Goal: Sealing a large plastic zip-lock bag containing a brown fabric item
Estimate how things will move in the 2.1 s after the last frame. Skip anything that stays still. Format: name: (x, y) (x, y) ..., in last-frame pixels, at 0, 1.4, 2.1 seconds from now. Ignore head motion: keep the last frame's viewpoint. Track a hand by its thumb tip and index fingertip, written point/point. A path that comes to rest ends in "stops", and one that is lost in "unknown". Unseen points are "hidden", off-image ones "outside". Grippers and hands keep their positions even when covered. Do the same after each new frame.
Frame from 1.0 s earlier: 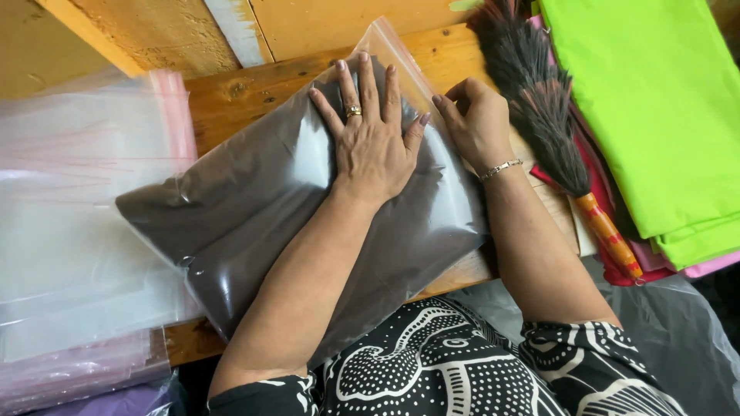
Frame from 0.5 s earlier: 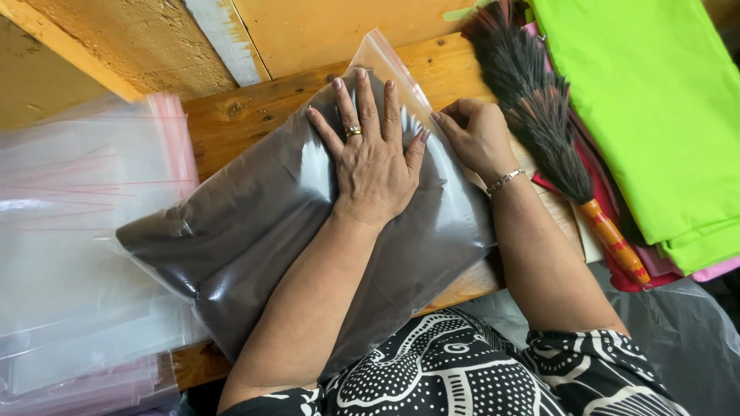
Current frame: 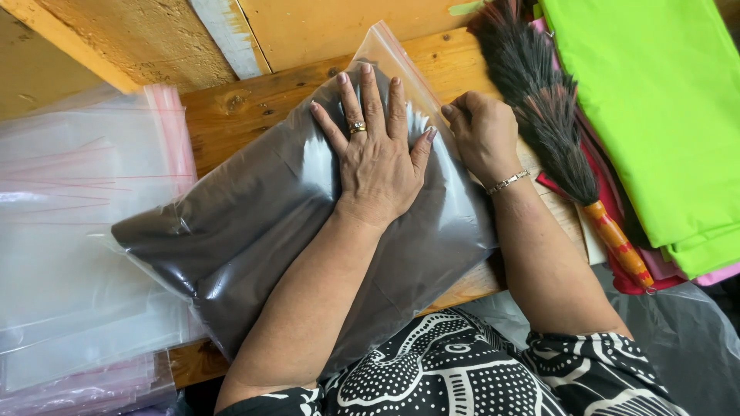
left hand: (432, 129)/(396, 75) (437, 141)/(411, 84) (442, 116)/(420, 138)
right hand: (447, 110)/(454, 113) (455, 99)/(461, 132) (433, 136)/(439, 141)

